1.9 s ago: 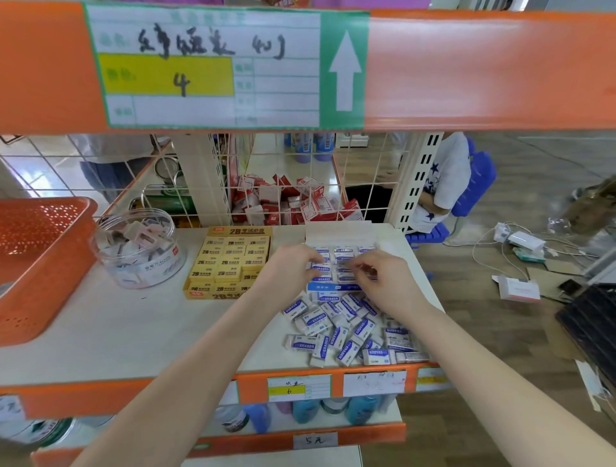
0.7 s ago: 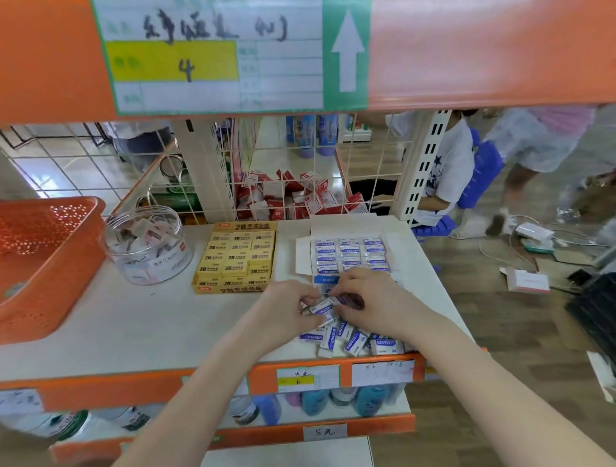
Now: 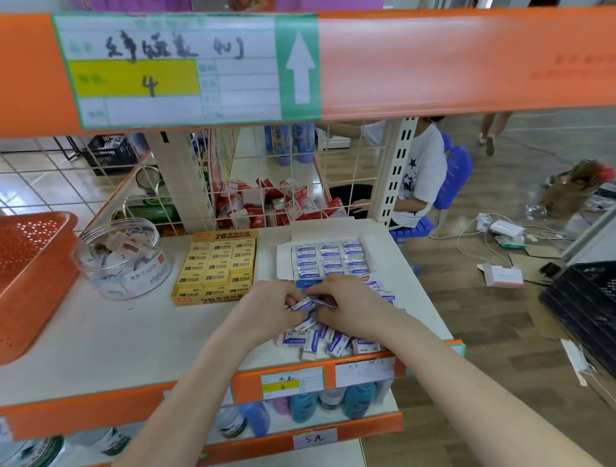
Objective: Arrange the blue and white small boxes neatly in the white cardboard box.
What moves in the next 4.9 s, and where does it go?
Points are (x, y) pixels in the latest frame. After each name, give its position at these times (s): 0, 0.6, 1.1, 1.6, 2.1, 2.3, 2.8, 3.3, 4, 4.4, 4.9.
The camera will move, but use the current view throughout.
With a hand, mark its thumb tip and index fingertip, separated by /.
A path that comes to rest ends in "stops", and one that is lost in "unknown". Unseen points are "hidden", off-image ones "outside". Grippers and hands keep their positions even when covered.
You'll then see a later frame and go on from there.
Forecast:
small blue and white box: (302, 304) (321, 270) (331, 255) (328, 256) (322, 260) (322, 261) (316, 262) (309, 264) stops
small blue and white box: (324, 302) (367, 279) (381, 275) (375, 254) (355, 256) (354, 257) hidden hidden hidden (357, 263) (357, 263)
left hand: (307, 306)/(308, 300) (325, 271)/(326, 255) (334, 255)/(335, 243) (328, 258)/(329, 250) (321, 255)/(327, 248) (320, 257)/(326, 250) (309, 256)/(322, 248) (300, 257)/(314, 247) (309, 257)/(321, 255) (313, 314)/(314, 293) (294, 310)/(317, 294)
right hand: (313, 310)/(301, 292) (364, 288)/(345, 266) (381, 281)/(372, 274) (376, 256)/(368, 244) (358, 252)/(349, 248) (356, 252)/(347, 253) (353, 257)/(344, 256) (341, 254)/(343, 254) (343, 262)/(337, 257) (334, 317)/(323, 298) (330, 325)/(318, 312)

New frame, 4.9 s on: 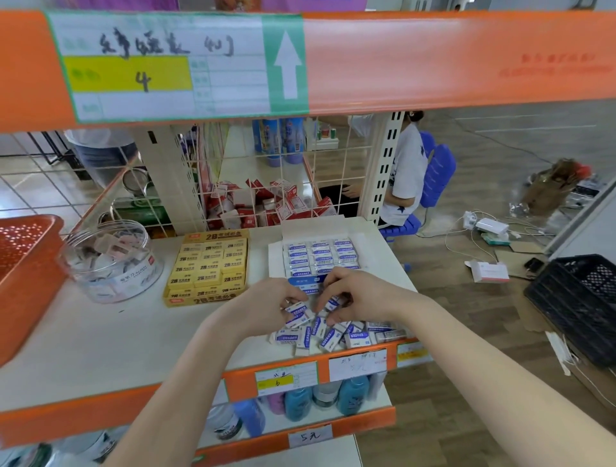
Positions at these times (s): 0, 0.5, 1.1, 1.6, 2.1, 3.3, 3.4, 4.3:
small blue and white box: (295, 310) (294, 307) (305, 289) (291, 301) (284, 286) (298, 260) (300, 260) (299, 266)
small blue and white box: (332, 304) (323, 302) (350, 279) (340, 288) (327, 260) (313, 265) (316, 264) (323, 264)
left hand: (287, 307)/(310, 291) (304, 319)/(308, 295) (315, 294)/(323, 271) (298, 307)/(304, 292) (294, 292)/(298, 277) (309, 267)/(299, 257) (312, 266)/(304, 256) (294, 267)/(293, 257)
right hand: (323, 321)/(311, 309) (330, 304)/(329, 294) (338, 279)/(327, 263) (333, 294)/(322, 273) (326, 262)/(317, 251) (317, 270)/(307, 255) (322, 270)/(311, 255) (326, 266)/(324, 257)

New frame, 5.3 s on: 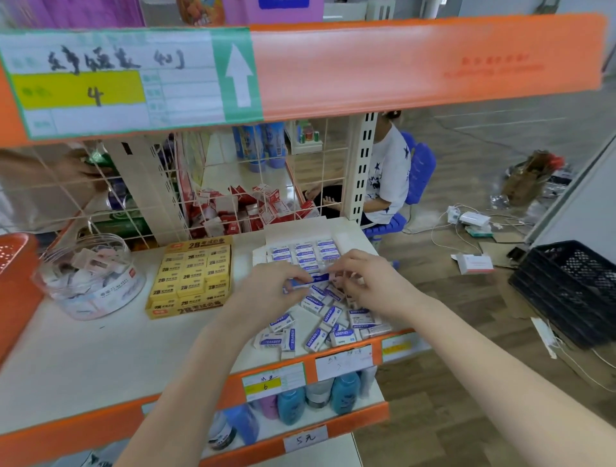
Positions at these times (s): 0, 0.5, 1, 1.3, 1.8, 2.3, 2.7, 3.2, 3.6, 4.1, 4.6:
small blue and white box: hidden (318, 306) (304, 310) (299, 305) (274, 289) (264, 292) (259, 294) (281, 275) (292, 263) (283, 275) (283, 277)
small blue and white box: hidden hidden hidden (347, 288) (327, 274) (332, 256) (330, 261) hidden hidden hidden hidden
left hand: (310, 285)/(312, 276) (329, 316)/(333, 289) (304, 315)/(316, 297) (302, 311)/(314, 284) (280, 293)/(288, 274) (273, 292)/(278, 274) (269, 297)/(272, 279) (276, 285)/(268, 272) (269, 283)/(264, 261) (265, 282)/(266, 269) (272, 283)/(277, 275)
right hand: (338, 278)/(323, 268) (354, 307)/(341, 293) (351, 305)/(339, 295) (343, 284)/(329, 275) (321, 285)/(317, 264) (333, 257)/(328, 250) (330, 260)/(323, 252) (293, 274)/(286, 257) (296, 261)/(284, 251) (290, 268)/(280, 269) (297, 269)/(285, 276)

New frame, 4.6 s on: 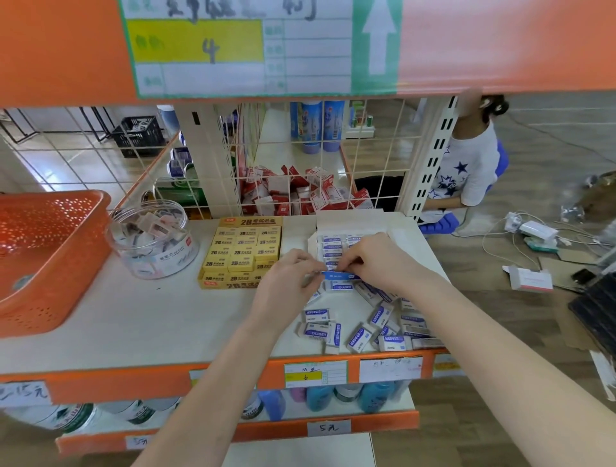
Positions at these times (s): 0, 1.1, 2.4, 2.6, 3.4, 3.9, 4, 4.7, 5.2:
small blue and white box: (340, 286) (346, 287) (388, 261) hidden hidden hidden hidden hidden hidden
small blue and white box: hidden hidden (367, 292) (384, 291) (364, 305) (362, 308) (356, 308) (329, 255) (341, 248)
small blue and white box: hidden hidden hidden hidden (405, 270) (387, 265) (387, 265) hidden hidden
left hand: (321, 272)/(327, 265) (322, 272)/(321, 262) (346, 272)/(355, 260) (380, 284)/(387, 270) (364, 305)/(363, 292) (364, 314)/(378, 299) (363, 312)/(371, 300) (323, 264)/(334, 245) (343, 254)/(336, 239)
right hand: (348, 262)/(335, 267) (338, 292)/(335, 279) (415, 256)/(385, 255) (428, 274)/(406, 269) (422, 270)/(403, 257) (394, 259)/(385, 258) (396, 259)/(387, 260) (389, 270)/(373, 263) (358, 265)/(357, 239)

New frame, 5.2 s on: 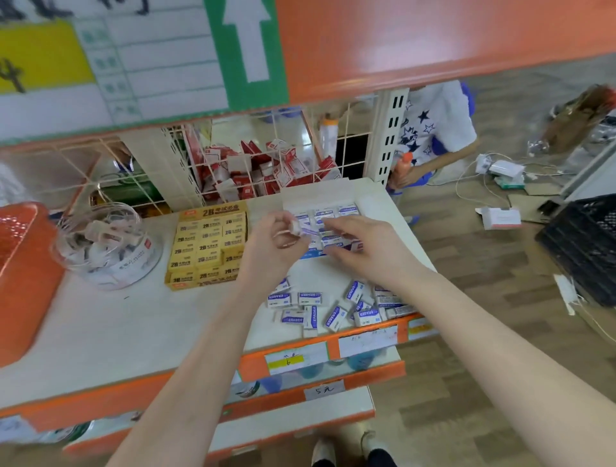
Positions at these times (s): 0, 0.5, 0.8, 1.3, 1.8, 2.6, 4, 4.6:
small blue and white box: (306, 231) (298, 215) (299, 213) (301, 214) (304, 214) (304, 212) (310, 215) (310, 215)
small blue and white box: (309, 299) (309, 299) (310, 298) (309, 294) (313, 258) (319, 208) (326, 209) (326, 209)
small blue and white box: hidden hidden hidden hidden hidden hidden (273, 305) (299, 232)
small blue and white box: hidden hidden hidden hidden hidden hidden (306, 278) (357, 200)
left hand: (310, 236)/(300, 222) (292, 217)/(295, 205) (286, 208)/(291, 202) (286, 210)/(289, 213) (286, 220)/(289, 231) (286, 214)/(289, 211) (277, 307)/(272, 296) (305, 241)/(306, 227)
right hand: (326, 245)/(323, 218) (339, 267)/(324, 259) (304, 291)/(296, 269) (309, 293)/(294, 283) (320, 278)/(287, 273) (321, 206)/(321, 204) (302, 272)/(293, 265) (348, 201)/(333, 180)

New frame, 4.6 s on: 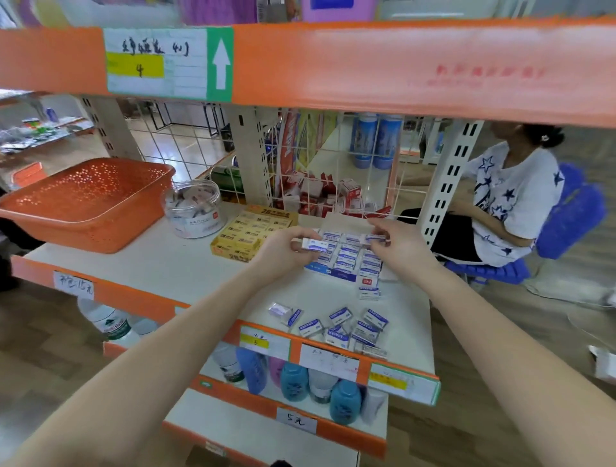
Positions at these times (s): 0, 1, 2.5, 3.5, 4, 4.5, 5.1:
small blue and white box: (315, 245) (326, 239) (327, 239) hidden hidden hidden hidden
small blue and white box: (279, 311) (279, 311) (286, 294) (324, 244) (352, 245) (351, 245) hidden
small blue and white box: (310, 327) (310, 327) (330, 298) (375, 256) (385, 255) (373, 248) hidden
left hand: (318, 255)/(322, 244) (317, 234)/(324, 237) (286, 296)/(293, 287) (325, 248)/(329, 234) (352, 247)/(358, 241) (346, 244)/(345, 239) (355, 284)/(359, 273)
right hand: (371, 239)/(367, 218) (376, 242)/(377, 250) (329, 296)/(328, 296) (372, 262)/(366, 247) (390, 256)/(383, 246) (373, 248)/(374, 245) (381, 275)/(373, 270)

